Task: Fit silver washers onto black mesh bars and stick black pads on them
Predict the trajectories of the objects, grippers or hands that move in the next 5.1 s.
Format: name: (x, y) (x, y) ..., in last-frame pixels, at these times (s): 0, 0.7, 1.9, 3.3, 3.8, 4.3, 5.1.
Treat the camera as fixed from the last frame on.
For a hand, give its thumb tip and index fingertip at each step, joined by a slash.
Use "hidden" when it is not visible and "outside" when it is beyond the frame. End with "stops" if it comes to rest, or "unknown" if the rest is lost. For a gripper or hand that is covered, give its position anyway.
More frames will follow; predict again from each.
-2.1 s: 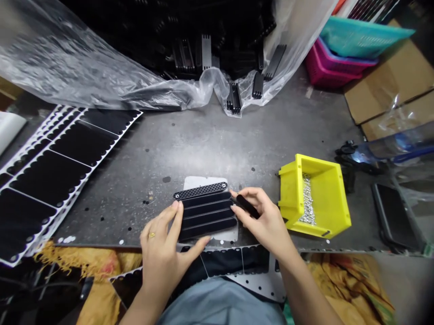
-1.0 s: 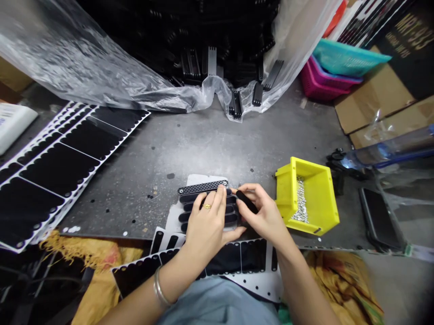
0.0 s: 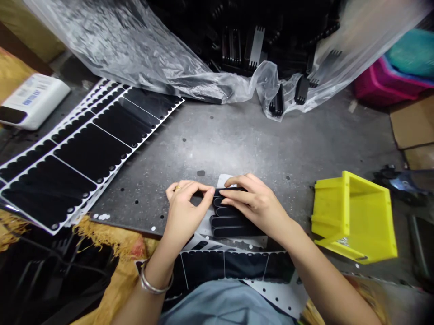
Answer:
stack of black mesh bars: (236, 215) (240, 211) (239, 209) stops
white backing sheet: (271, 296) (271, 296) (271, 296) (307, 305) (271, 267) (254, 270) (245, 269)
black adhesive pad: hidden hidden hidden hidden hidden (302, 280) (247, 238)
black adhesive pad: hidden hidden hidden outside (238, 309) (229, 299) (215, 286)
black adhesive pad: hidden hidden hidden (261, 312) (217, 305) (208, 299) (196, 290)
left hand: (211, 189)/(212, 195) (211, 188)/(207, 190) (237, 254)/(212, 182) (275, 274)/(270, 274) (227, 258)/(224, 266) (224, 257)/(224, 259) (213, 229)/(210, 237)
right hand: (228, 200)/(220, 194) (267, 189)/(261, 180) (261, 208)/(278, 177) unknown

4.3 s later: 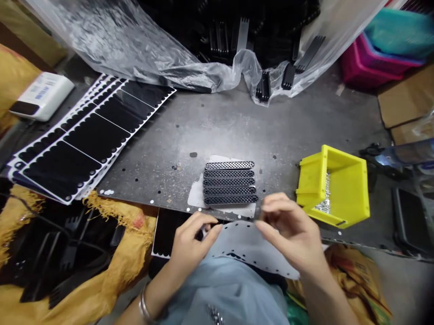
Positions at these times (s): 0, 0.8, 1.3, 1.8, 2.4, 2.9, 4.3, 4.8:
white backing sheet: (248, 246) (239, 244) (250, 244) (239, 242) (233, 239) (233, 239) (220, 241) (224, 233)
black adhesive pad: (262, 215) (228, 200) stops
black adhesive pad: (213, 250) (202, 242) (211, 251) (252, 211) (222, 193) (227, 192) stops
black adhesive pad: hidden hidden hidden hidden hidden hidden (254, 252) (218, 183)
black adhesive pad: (198, 255) (187, 248) hidden hidden (185, 239) (187, 235) (183, 254) hidden
left hand: (212, 223)/(213, 225) (203, 201)/(201, 209) (206, 204)/(192, 201) (200, 199)/(197, 195) (203, 192)/(202, 197) (203, 190)/(200, 195) (199, 206)/(192, 198) (199, 184)/(203, 184)
right hand: (262, 223)/(258, 212) (243, 203)/(238, 197) (230, 228)/(224, 216) (242, 215)/(236, 202) (220, 198)/(215, 192) (248, 193)/(242, 191) (255, 241)/(246, 237) (213, 188)/(210, 187)

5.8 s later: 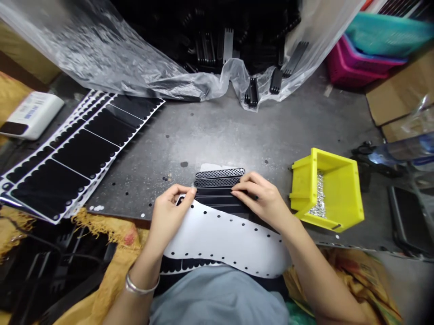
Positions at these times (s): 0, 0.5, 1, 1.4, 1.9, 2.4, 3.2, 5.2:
white backing sheet: (227, 239) (263, 280) hidden hidden hidden hidden hidden hidden
sheet of black pads: (186, 265) (186, 265) (186, 265) (186, 265) (219, 248) (230, 274) (226, 250) (226, 250)
black adhesive pad: (218, 191) (220, 190) (220, 190) (220, 190) (220, 190) (220, 190) (220, 190) (228, 190)
black adhesive pad: hidden hidden outside (296, 279) (281, 244) (308, 276) (214, 183) (228, 182)
left hand: (195, 191)/(193, 195) (249, 289)/(274, 286) outside outside/(277, 277) (188, 245)/(195, 234) (218, 277)/(224, 275) (192, 176)/(194, 180) (234, 219)/(231, 169)
right hand: (236, 194)/(232, 192) (263, 272)/(265, 281) unknown

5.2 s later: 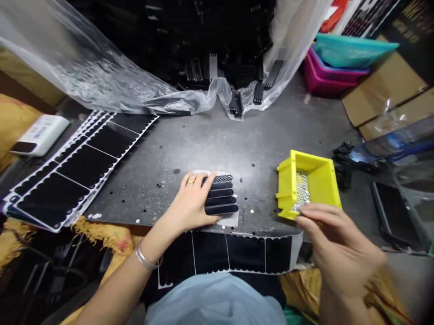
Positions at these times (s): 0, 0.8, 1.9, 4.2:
stack of black mesh bars: (214, 196) (202, 207) (179, 213) hidden
black adhesive pad: (218, 209) (203, 220) (182, 234) hidden
black adhesive pad: (217, 201) (201, 212) (178, 223) hidden
black adhesive pad: (216, 193) (199, 204) (174, 213) hidden
black adhesive pad: (216, 186) (197, 198) (170, 204) hidden
black adhesive pad: hidden (199, 190) (168, 194) hidden
left hand: (224, 220)/(218, 174) (185, 189)/(189, 192) (184, 239)/(149, 202) (151, 193)/(134, 182)
right hand: (282, 213)/(288, 212) (189, 194)/(188, 193) (243, 200)/(233, 182) (194, 108)/(196, 94)

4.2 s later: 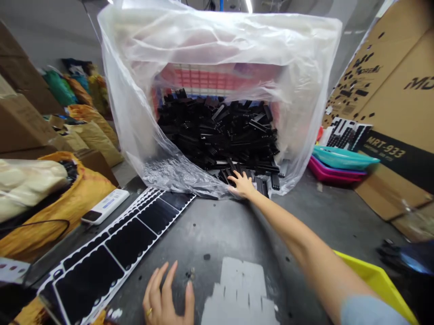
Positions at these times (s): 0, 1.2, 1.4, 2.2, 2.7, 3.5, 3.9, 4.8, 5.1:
black mesh bar: hidden (253, 305) (257, 319) (243, 312) (254, 318) (257, 323) outside (256, 321) (256, 321)
black mesh bar: hidden (236, 261) (236, 261) (236, 261) (236, 261) (253, 304) (255, 311) (252, 303) (252, 303)
black mesh bar: hidden (260, 271) (260, 271) (260, 271) (260, 271) (245, 280) (252, 294) (248, 289) (248, 289)
black mesh bar: hidden (219, 216) (219, 216) (219, 216) (219, 216) (219, 216) (216, 219) (228, 243) (250, 279)
left hand: (185, 281)/(176, 264) (237, 306)/(236, 299) (235, 318)/(234, 302) (224, 318)/(229, 299) outside/(251, 304) outside/(229, 270) outside/(237, 275) (229, 228)/(228, 214) (272, 276)/(274, 278)
right hand: (226, 188)/(228, 177) outside outside outside outside/(270, 314) (256, 284)/(245, 282) (219, 226)/(209, 226) (338, 262)/(321, 252) outside/(341, 300)

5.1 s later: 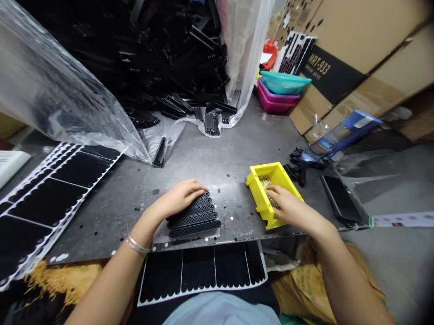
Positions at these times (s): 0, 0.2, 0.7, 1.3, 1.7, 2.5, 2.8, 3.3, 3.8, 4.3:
black mesh bar: (195, 229) (200, 226) (200, 225) (202, 219) (202, 219) (202, 221) (199, 224) (190, 223) stops
black mesh bar: (193, 220) (197, 217) (198, 216) (199, 212) (199, 212) (201, 211) (197, 216) (187, 214) stops
black mesh bar: (192, 212) (195, 210) (195, 209) (198, 204) (198, 204) (199, 204) (194, 208) (186, 207) stops
yellow bin of washers: (273, 194) (273, 194) (273, 194) (272, 190) (271, 183) (268, 187) stops
pinch of silver washers: hidden hidden hidden hidden hidden hidden (262, 179) (192, 211) stops
left hand: (206, 190)/(211, 192) (202, 225)/(199, 188) (197, 233)/(191, 190) (216, 227)/(214, 194) (217, 228)/(217, 199) (194, 223)/(189, 196) (198, 234)/(184, 192) (184, 218)/(188, 207) (182, 211)/(184, 213) (171, 200)/(169, 199)
right hand: (268, 203)/(258, 191) (268, 209)/(256, 196) (265, 205)/(257, 196) (285, 190)/(283, 184) (285, 182)/(280, 180) (260, 182)/(253, 182) (255, 181)/(251, 180) (206, 208)/(194, 205) (220, 205)/(215, 202) (197, 211)/(198, 213)

